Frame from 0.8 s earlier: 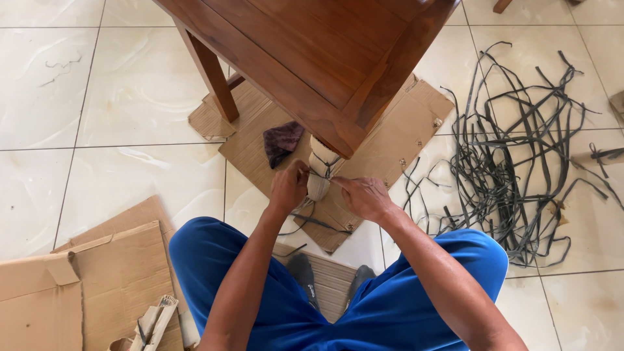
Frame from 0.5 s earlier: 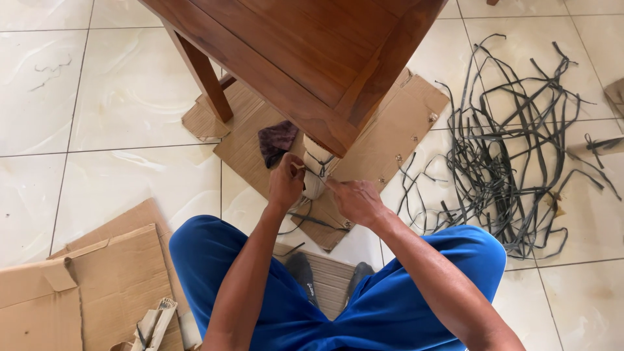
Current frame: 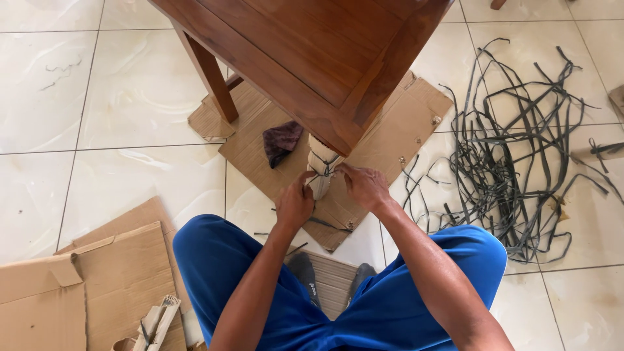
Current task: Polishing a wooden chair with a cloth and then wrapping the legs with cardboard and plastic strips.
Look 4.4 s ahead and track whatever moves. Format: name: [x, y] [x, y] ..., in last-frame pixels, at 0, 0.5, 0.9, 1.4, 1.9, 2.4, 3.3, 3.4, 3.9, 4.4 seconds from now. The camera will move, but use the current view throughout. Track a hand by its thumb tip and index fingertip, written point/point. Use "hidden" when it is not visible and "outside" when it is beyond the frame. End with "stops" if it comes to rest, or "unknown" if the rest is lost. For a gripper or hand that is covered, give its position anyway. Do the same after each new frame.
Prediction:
left hand: [307, 188]/[312, 173] [311, 190]/[319, 179] [329, 189]/[333, 186] [327, 192]/[329, 186] [324, 194]/[326, 189] [323, 196]/[321, 192] [321, 178]/[323, 182] [321, 177]/[323, 183] [320, 177]/[323, 183] [324, 187]/[323, 180]
right hand: [345, 174]/[336, 168] [350, 178]/[348, 174] [335, 197]/[332, 193] [329, 180]/[335, 179] [331, 180]/[336, 179] [330, 186]/[327, 181] [329, 184]/[332, 180] [330, 183]/[335, 179] [331, 185]/[329, 180] [333, 188]/[328, 182]

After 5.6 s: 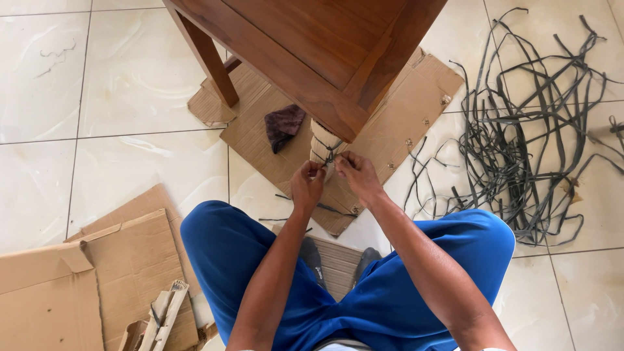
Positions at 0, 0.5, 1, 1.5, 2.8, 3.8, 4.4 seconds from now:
long thin black plastic strip: [414, 166] [414, 166] [414, 166] [415, 175] [352, 209] [314, 213] [281, 204]
left hand: [322, 168]/[320, 167] [324, 168]/[321, 166] [331, 171]/[327, 169] [344, 188]/[341, 187] [352, 202]/[352, 203] [336, 193]/[334, 189] [301, 156]/[306, 135]
right hand: [337, 158]/[335, 165] [347, 148]/[344, 147] [370, 140]/[358, 136] [411, 155]/[407, 155] [358, 224]/[351, 225] [360, 161]/[354, 158] [339, 160]/[335, 154]

